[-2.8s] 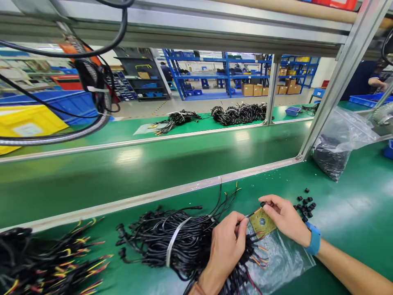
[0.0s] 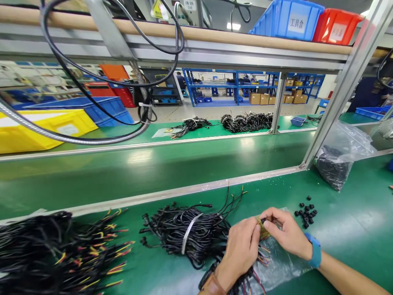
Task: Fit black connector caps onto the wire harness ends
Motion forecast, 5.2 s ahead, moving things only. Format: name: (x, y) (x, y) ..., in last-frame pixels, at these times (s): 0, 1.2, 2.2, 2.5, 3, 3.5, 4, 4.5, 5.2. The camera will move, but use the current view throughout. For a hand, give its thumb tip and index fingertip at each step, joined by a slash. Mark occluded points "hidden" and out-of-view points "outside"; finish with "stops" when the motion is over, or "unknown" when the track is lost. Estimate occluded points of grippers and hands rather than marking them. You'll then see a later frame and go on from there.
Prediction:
black cable with colored wire ends: (259, 223) (255, 233) (255, 230) (254, 230) (256, 221) stops
black connector cap: (263, 220) (261, 226) (262, 224) (261, 223) (262, 220) (259, 224) (257, 223) stops
left hand: (257, 227)/(257, 237) (257, 233)/(256, 245) (258, 229)/(258, 238) (257, 234)/(259, 232) (251, 224)/(254, 228) stops

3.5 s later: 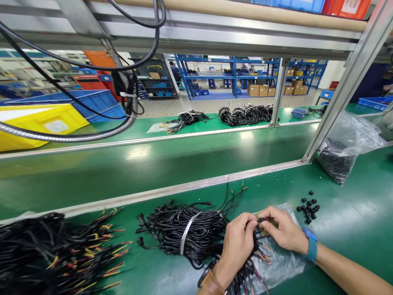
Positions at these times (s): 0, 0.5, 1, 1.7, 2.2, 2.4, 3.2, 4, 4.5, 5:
left hand: (253, 221)/(256, 227) (254, 220)/(257, 227) (253, 221)/(256, 229) (253, 221)/(256, 228) (249, 222)/(253, 230) (250, 222)/(253, 231) (249, 221)/(253, 228) (249, 222)/(252, 227) (247, 219)/(247, 218) (246, 217)/(249, 216)
right hand: (262, 225)/(259, 223) (263, 225)/(258, 223) (263, 226)/(262, 226) (260, 224)/(256, 223) (262, 224)/(259, 225) (260, 225)/(257, 226) (260, 224)/(257, 224) (260, 221)/(256, 218) (305, 195)/(303, 195) (291, 191)/(285, 190)

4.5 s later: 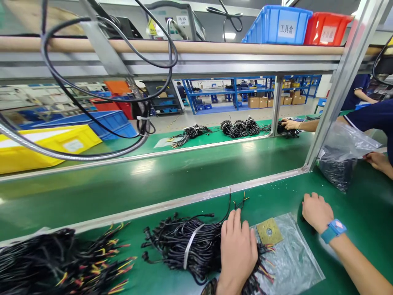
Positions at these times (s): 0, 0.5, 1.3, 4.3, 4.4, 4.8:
black cable with colored wire ends: hidden (257, 221) (258, 231) hidden (258, 231) (260, 228)
left hand: (251, 230)/(250, 229) (250, 228)/(252, 227) (249, 230)/(253, 239) unknown
right hand: (308, 203)/(307, 203) (294, 199)/(288, 199) (269, 224)/(264, 222) (265, 231)/(264, 232) (267, 230)/(266, 232) (273, 222)/(273, 229)

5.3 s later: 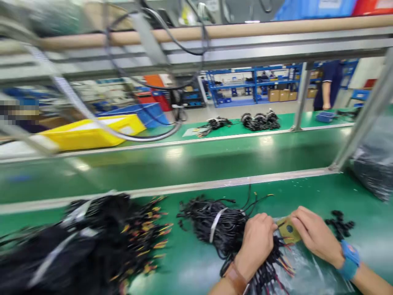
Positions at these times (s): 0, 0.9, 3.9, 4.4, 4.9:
black cable with colored wire ends: (280, 224) (280, 213) (283, 218) (284, 228) (283, 229)
black connector cap: hidden (294, 204) (279, 218) (280, 227) (280, 228)
left hand: (272, 225)/(273, 234) (274, 219)/(276, 222) (274, 221)/(277, 224) (274, 224)/(278, 234) (275, 225)/(279, 235)
right hand: (294, 221)/(291, 227) (297, 203)/(291, 204) (283, 226)/(280, 220) (284, 232)/(283, 234) (283, 233)/(282, 236)

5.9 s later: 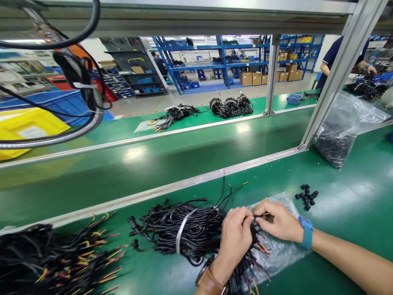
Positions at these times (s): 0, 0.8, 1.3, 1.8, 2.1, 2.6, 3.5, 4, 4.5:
black cable with colored wire ends: (259, 216) (258, 215) (257, 216) (255, 209) (254, 206) (254, 205) hidden hidden hidden
black connector cap: (255, 216) (255, 216) (254, 216) (252, 211) (250, 209) (250, 208) hidden hidden hidden
black cable with colored wire ends: hidden hidden hidden hidden hidden hidden hidden (242, 217) (255, 212)
left hand: (248, 216)/(252, 224) (247, 216)/(252, 222) (248, 216)/(251, 223) (247, 214)/(249, 220) (246, 213)/(248, 217) (247, 213)/(248, 217) (245, 214)/(245, 214) (229, 213)/(237, 207) (240, 216)/(249, 216)
right hand: (259, 220)/(256, 221) (260, 219)/(256, 220) (258, 220)/(254, 221) (266, 200)/(259, 200) (292, 185)/(298, 184) (298, 188)/(301, 188) (286, 185)/(289, 188) (274, 192)/(274, 196) (265, 204)/(264, 207)

